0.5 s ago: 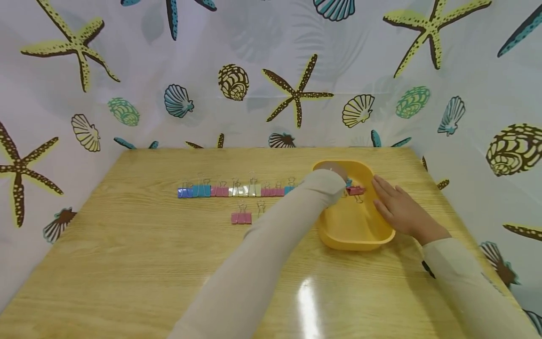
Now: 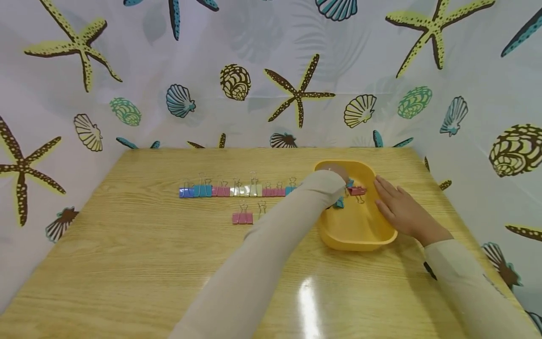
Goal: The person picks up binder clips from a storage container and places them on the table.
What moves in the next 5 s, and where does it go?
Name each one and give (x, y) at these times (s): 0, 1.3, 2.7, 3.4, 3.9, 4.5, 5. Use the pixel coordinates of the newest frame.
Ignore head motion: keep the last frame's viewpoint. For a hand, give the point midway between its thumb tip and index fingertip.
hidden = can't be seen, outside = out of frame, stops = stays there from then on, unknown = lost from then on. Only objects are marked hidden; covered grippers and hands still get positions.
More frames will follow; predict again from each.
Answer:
blue binder clip: hidden (306, 190) (214, 215) (219, 216) stops

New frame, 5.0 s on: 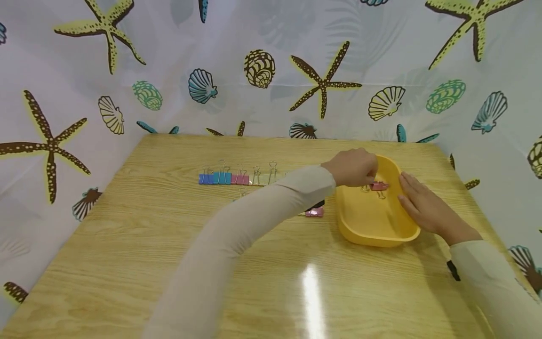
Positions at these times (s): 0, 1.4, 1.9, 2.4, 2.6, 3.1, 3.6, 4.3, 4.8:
blue binder clip: (364, 177) (364, 177) (364, 177) hidden hidden hidden (369, 188) (315, 181) (250, 188)

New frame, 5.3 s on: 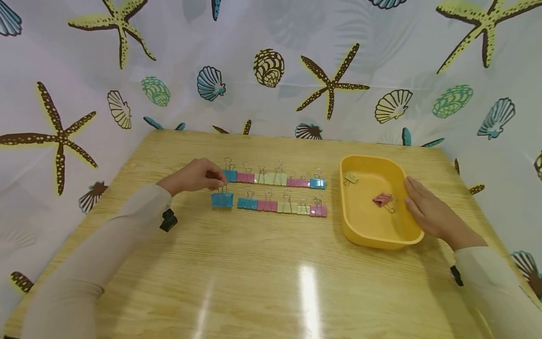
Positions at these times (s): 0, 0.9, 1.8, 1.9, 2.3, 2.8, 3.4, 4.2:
left hand: (228, 184) (238, 183) (239, 183) (239, 183) (241, 184) (280, 168) (370, 181) (390, 202)

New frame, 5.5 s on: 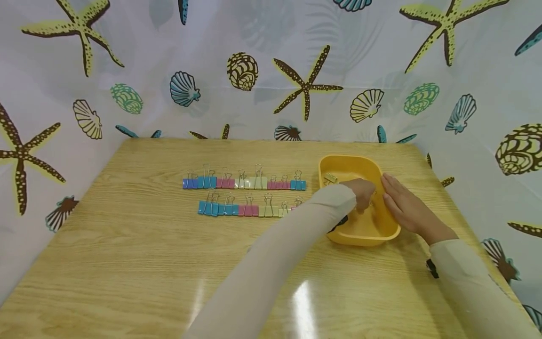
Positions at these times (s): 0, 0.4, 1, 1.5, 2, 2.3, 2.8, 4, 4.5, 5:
pink binder clip: hidden hidden hidden hidden hidden hidden (328, 178) (182, 200) (188, 206) (189, 207)

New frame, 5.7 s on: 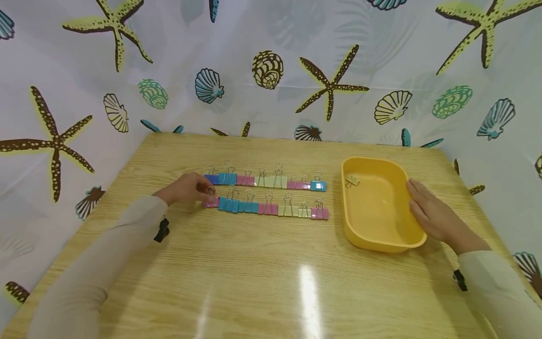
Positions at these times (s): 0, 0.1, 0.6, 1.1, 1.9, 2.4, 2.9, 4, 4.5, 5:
small pale yellow binder clip: (352, 180) (352, 180) (352, 180) (352, 180) (352, 180) (352, 180) (352, 180) hidden hidden (379, 180)
left hand: (218, 195) (219, 197) (218, 199) (219, 193) (313, 173) (360, 172) (370, 166) (376, 172) (375, 178) (374, 173)

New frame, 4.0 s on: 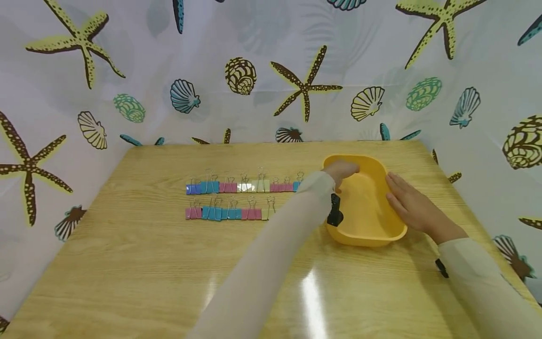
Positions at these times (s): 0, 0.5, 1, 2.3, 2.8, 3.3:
small pale yellow binder clip: hidden hidden (357, 176) (182, 196) (173, 214) (180, 213)
left hand: (354, 169) (353, 174) (350, 170) (189, 184) (181, 203) (187, 202)

